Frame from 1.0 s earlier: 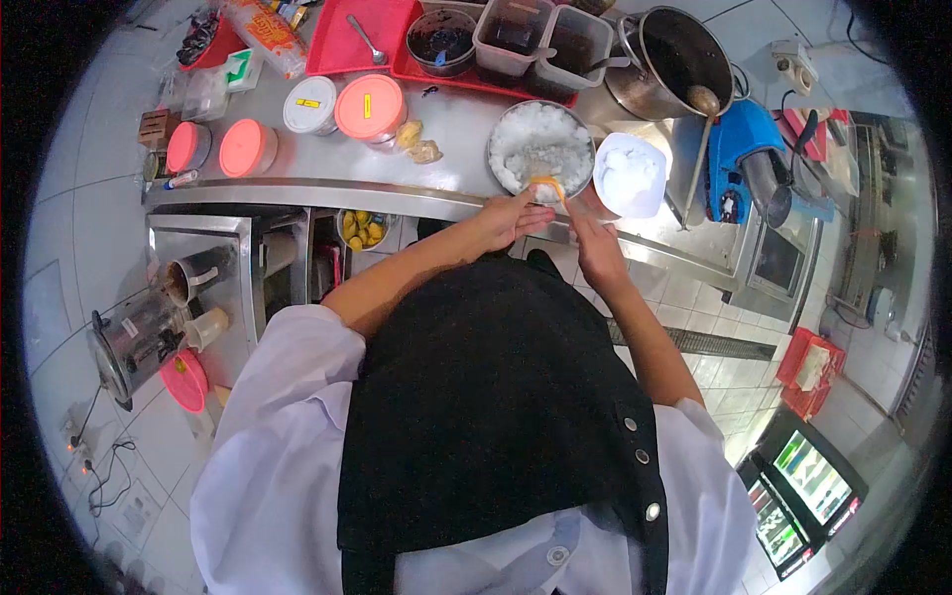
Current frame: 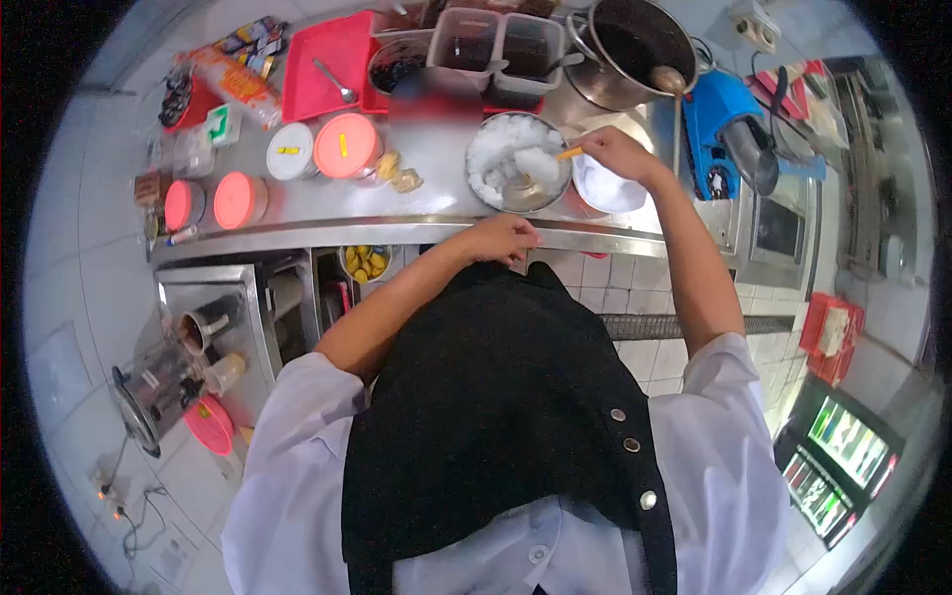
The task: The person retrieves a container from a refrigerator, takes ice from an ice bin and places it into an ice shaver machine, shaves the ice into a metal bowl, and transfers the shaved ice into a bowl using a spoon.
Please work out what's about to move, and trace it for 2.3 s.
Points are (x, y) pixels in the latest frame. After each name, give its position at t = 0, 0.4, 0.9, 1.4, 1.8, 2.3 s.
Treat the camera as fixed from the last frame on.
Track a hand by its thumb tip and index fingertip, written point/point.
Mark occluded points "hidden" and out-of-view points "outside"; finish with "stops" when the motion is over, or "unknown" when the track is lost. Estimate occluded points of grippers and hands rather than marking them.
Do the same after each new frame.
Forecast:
orange plastic spoon: (559, 156) (666, 176) (655, 205) (649, 190) (651, 194) (658, 208)
white plastic bowl: (607, 183) (628, 177) (623, 184) (622, 187) (626, 192) (627, 195)
left hand: (543, 236)/(535, 243) (615, 146)/(616, 131) (611, 148)/(602, 133) (595, 150)/(591, 138) (593, 163)/(588, 147) (590, 170)/(582, 157)
right hand: (581, 143)/(578, 148) (689, 170)/(686, 179) (673, 203)/(670, 214) (621, 226)/(649, 207) (612, 222)/(645, 210) (615, 225)/(651, 225)

